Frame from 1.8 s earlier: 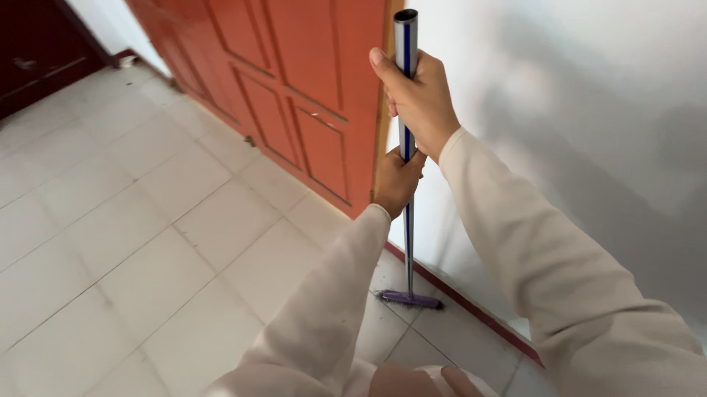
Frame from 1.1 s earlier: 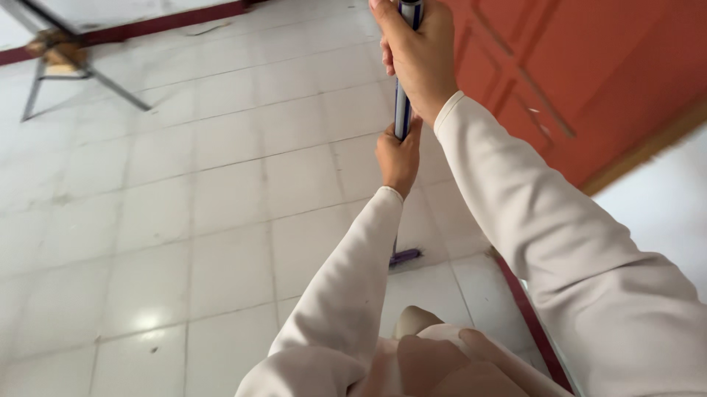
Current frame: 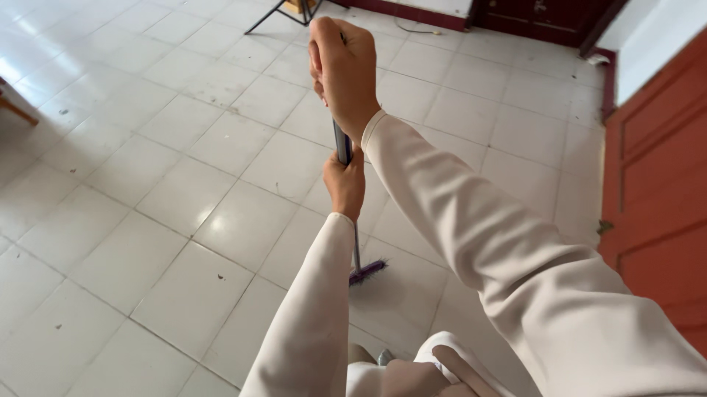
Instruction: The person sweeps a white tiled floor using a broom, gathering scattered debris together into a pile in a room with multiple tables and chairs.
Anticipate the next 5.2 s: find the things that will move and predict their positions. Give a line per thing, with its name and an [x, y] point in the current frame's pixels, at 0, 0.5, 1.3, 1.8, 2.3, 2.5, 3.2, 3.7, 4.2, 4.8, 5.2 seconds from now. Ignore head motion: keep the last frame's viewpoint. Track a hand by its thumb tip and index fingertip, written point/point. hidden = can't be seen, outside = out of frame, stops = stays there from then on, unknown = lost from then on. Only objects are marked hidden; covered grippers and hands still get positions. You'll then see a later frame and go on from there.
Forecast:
broom with silver and blue handle and purple head: [346, 163] [324, 116] [324, 50] [317, 38] [276, 15] outside outside outside outside outside outside
left hand: [359, 142]/[359, 164] [332, 102]/[335, 120] [328, 56]/[332, 69] [322, 42]/[323, 59] [284, 21]/[288, 38] [260, 7]/[264, 24] outside outside outside outside outside
right hand: [316, 23]/[329, 66] outside/[293, 20] outside outside outside outside outside outside outside outside outside

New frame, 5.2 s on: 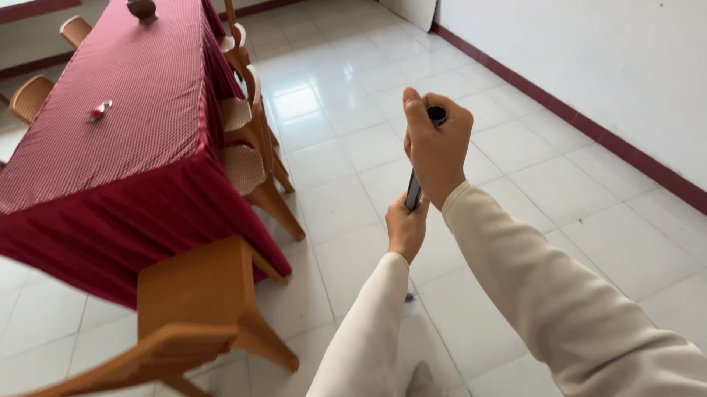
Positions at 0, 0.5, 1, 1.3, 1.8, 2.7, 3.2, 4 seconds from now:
broom with silver and blue handle and purple head: [411, 206] [412, 108] [428, 57] [433, 44] [440, 24] outside outside outside
left hand: [428, 187]/[423, 211] [424, 109]/[422, 124] [432, 65]/[428, 81] [436, 53]/[433, 64] [441, 39]/[438, 47] outside outside outside
right hand: [406, 92]/[420, 133] [405, 5]/[416, 35] outside outside outside outside outside outside

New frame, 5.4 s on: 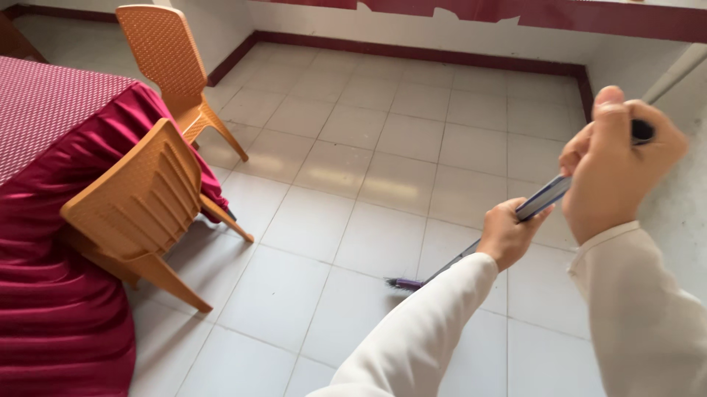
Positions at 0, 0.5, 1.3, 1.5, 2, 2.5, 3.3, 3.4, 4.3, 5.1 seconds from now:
broom with silver and blue handle and purple head: [523, 213] [583, 145] [577, 62] [585, 52] [580, 52] [555, 50] [539, 52] [545, 44] [529, 40] [512, 38]
left hand: [551, 206]/[537, 227] [612, 146]/[599, 161] [591, 72]/[581, 91] [600, 63]/[590, 79] [587, 72]/[579, 75] [568, 66]/[566, 69] [552, 81]/[542, 88] [557, 74]/[548, 81] [541, 60]/[531, 66] [520, 58]/[513, 61]
right hand: [608, 93]/[606, 149] [665, 43]/[658, 57] outside outside outside/[596, 10] [558, 22]/[560, 28] outside/[562, 6] outside outside outside

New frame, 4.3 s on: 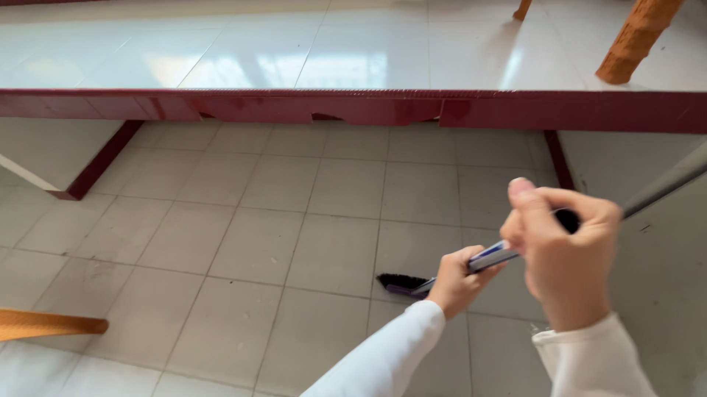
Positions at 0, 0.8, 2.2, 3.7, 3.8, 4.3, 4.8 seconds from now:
broom with silver and blue handle and purple head: [475, 265] [444, 240] [387, 169] [355, 156] [349, 122] [317, 151] [287, 98]
left hand: [505, 260]/[489, 266] [468, 242]/[457, 241] [404, 168]/[400, 172] [362, 155]/[362, 170] [355, 121]/[353, 139] [326, 160]/[325, 172] [291, 93]/[294, 110]
right hand: [521, 182]/[511, 222] [507, 170]/[501, 209] [408, 71]/[412, 92] [364, 14]/[382, 37] outside [296, 53]/[317, 76] [293, 16]/[307, 42]

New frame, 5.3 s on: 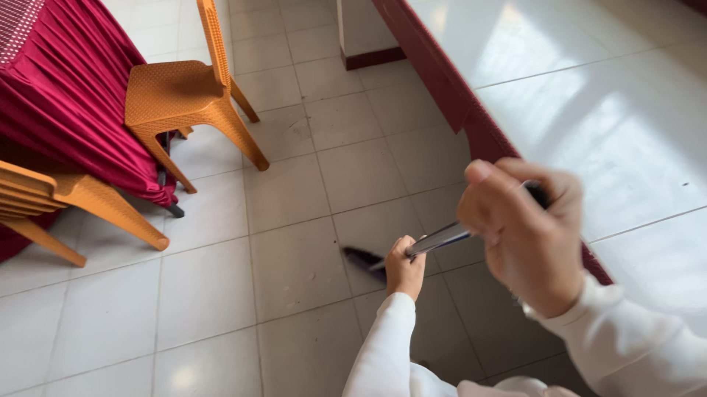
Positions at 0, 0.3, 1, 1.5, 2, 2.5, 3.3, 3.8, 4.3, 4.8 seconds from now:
broom with silver and blue handle and purple head: [413, 250] [415, 216] [372, 214] [462, 133] [382, 189] [440, 87] [413, 69] [398, 86] [391, 66] [335, 56]
left hand: [424, 238]/[415, 253] [424, 201]/[416, 229] [371, 220]/[363, 237] [458, 153]/[450, 169] [373, 208]/[367, 220] [446, 104]/[436, 124] [425, 79]/[420, 100] [416, 107]/[414, 112] [400, 77]/[395, 101] [339, 70]/[347, 73]
right hand: [481, 172]/[491, 221] [581, 17]/[590, 77] [434, 78]/[448, 123] outside/[474, 23] [426, 80]/[445, 112] outside outside [408, 62]/[412, 75] outside [353, 63]/[351, 71]

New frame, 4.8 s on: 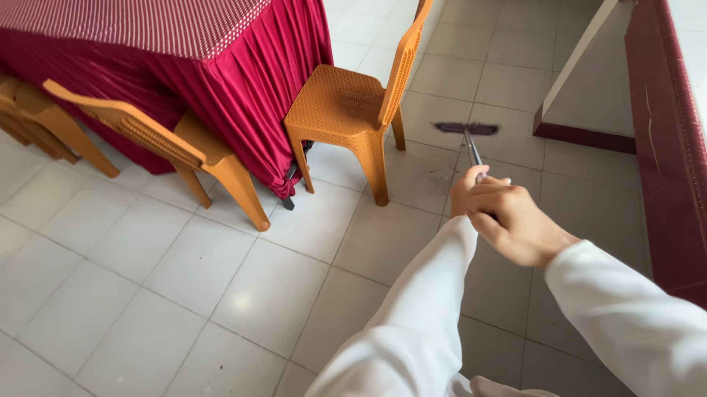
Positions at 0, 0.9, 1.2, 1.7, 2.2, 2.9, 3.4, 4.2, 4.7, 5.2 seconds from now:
broom with silver and blue handle and purple head: [477, 165] [490, 203] [461, 157] [483, 190] [498, 137] [583, 160] [542, 193] [516, 180] [477, 209] [412, 230]
left hand: [482, 168]/[493, 173] [510, 211]/[495, 222] [479, 156]/[472, 155] [503, 196]/[486, 201] [529, 148]/[526, 142] [609, 165]/[583, 179] [549, 217]/[543, 178] [530, 181]/[521, 178] [479, 205]/[468, 216] [422, 226]/[411, 235]
right hand: [481, 215]/[474, 221] [623, 115]/[611, 172] [511, 150]/[499, 175] [524, 120]/[534, 154] [537, 126]/[529, 149] outside [577, 156]/[567, 187] [562, 136]/[552, 174] [605, 94]/[602, 172] [459, 169]/[462, 206]

